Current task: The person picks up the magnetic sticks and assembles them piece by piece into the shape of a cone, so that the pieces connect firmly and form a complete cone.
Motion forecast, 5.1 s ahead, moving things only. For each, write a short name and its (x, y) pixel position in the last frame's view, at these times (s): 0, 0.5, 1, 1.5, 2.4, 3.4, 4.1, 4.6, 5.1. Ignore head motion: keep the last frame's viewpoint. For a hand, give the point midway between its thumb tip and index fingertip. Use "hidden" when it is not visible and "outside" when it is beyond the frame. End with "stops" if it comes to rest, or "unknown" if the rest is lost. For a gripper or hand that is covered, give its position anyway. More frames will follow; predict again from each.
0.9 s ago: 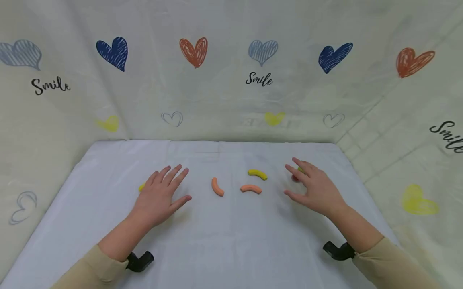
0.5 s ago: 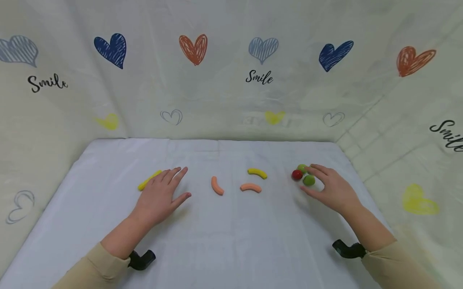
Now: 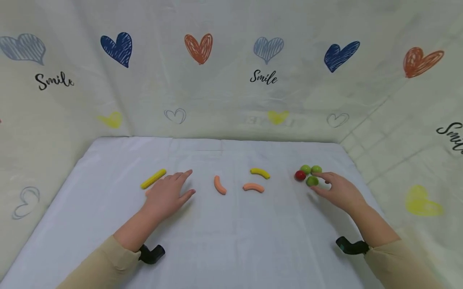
green magnetic ball: (312, 181) (311, 181) (311, 181) (311, 181) (314, 184) (314, 186) (284, 178) (248, 180) (239, 181)
left hand: (199, 183) (209, 184) (219, 182) (228, 183) (232, 181) (228, 177) (228, 178) (230, 181) (233, 183)
right hand: (319, 183) (319, 183) (319, 182) (319, 183) (321, 185) (319, 186) (290, 180) (252, 181) (244, 182)

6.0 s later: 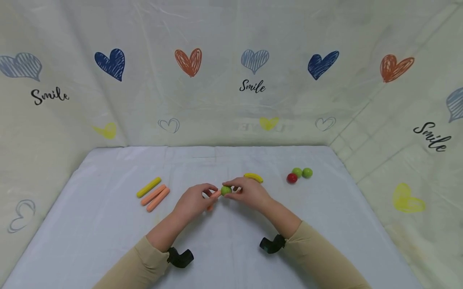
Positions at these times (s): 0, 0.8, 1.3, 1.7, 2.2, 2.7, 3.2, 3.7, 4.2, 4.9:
curved pink magnetic stick: (247, 190) (247, 190) (247, 190) (247, 190) (247, 190) (247, 191) (245, 189) (237, 191) stops
right hand: (230, 192) (224, 193) (231, 188) (249, 187) (250, 192) (248, 192) (246, 190) (236, 192) (236, 193) (244, 193)

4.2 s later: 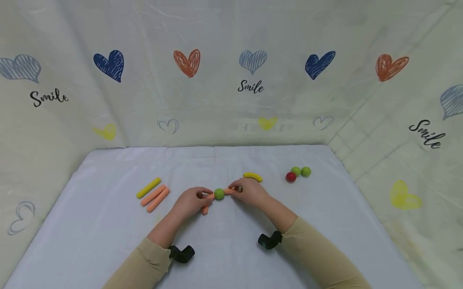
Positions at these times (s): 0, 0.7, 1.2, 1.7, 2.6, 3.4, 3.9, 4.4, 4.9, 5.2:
curved pink magnetic stick: (207, 202) (208, 203) (208, 204) (209, 212) (213, 219) stops
curved pink magnetic stick: (234, 192) (234, 193) (235, 193) (231, 192) (221, 189) stops
green magnetic ball: (219, 194) (220, 194) (221, 193) (218, 196) (213, 200) (213, 202) stops
left hand: (218, 197) (224, 191) (233, 195) (230, 196) (223, 197) (228, 188) stops
right hand: (236, 192) (243, 192) (244, 197) (240, 194) (229, 188) (257, 175) (295, 169) (314, 167) (312, 171) (312, 170)

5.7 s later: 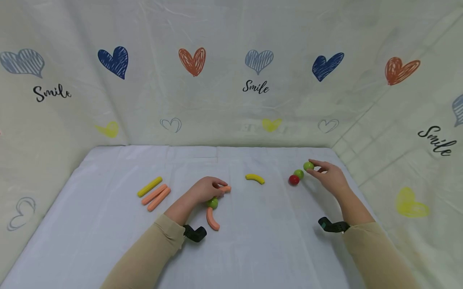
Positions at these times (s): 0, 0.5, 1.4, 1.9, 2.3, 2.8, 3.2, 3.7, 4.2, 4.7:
curved pink magnetic stick: (211, 221) (211, 221) (211, 221) (212, 221) (213, 222) (213, 222) (217, 223) stops
green magnetic ball: (308, 167) (280, 170) (236, 190) (235, 189) (234, 190) (233, 189) (233, 188) stops
right hand: (314, 166) (286, 170) (240, 191) (240, 189) (243, 191) (242, 191) (241, 189) (237, 187) (241, 185) (264, 176)

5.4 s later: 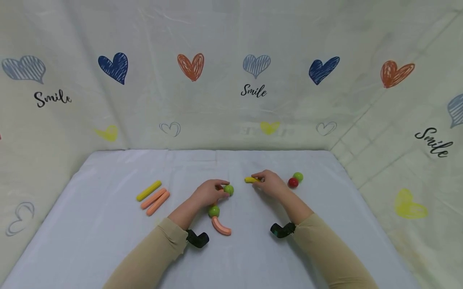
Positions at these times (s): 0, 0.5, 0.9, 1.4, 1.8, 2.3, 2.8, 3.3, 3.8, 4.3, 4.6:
curved pink magnetic stick: (219, 228) (219, 228) (220, 228) (219, 228) (220, 228) (220, 228) (225, 230) (240, 229) (248, 227) stops
curved pink magnetic stick: (216, 199) (215, 200) (216, 201) (215, 201) (215, 201) (216, 198) (214, 201) (214, 210) (219, 216) stops
curved yellow magnetic stick: (254, 180) (252, 182) (245, 186) (242, 189) (242, 189) (243, 189) (239, 187) (230, 185) (227, 186) stops
green magnetic ball: (214, 211) (213, 211) (214, 211) (214, 212) (213, 212) (214, 212) (216, 215) (224, 221) (232, 224) stops
green magnetic ball: (229, 189) (228, 190) (228, 189) (228, 190) (228, 189) (229, 189) (226, 190) (220, 193) (218, 197) stops
right hand: (259, 181) (256, 184) (249, 188) (246, 191) (248, 190) (252, 194) (249, 191) (240, 186) (234, 186) (236, 180) (245, 175)

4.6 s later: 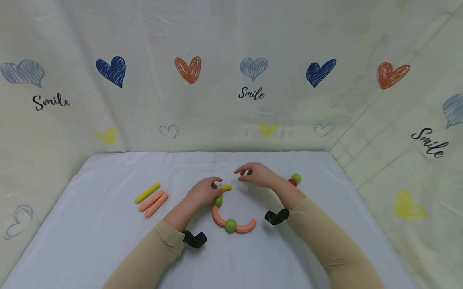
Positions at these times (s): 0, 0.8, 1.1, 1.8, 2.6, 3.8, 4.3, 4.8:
green magnetic ball: (296, 178) (296, 178) (296, 178) (296, 176) (301, 175) (247, 186) (239, 190) (236, 188)
right hand: (243, 177) (296, 169) (304, 174) (302, 176) (305, 175) (252, 187) (243, 191) (241, 189)

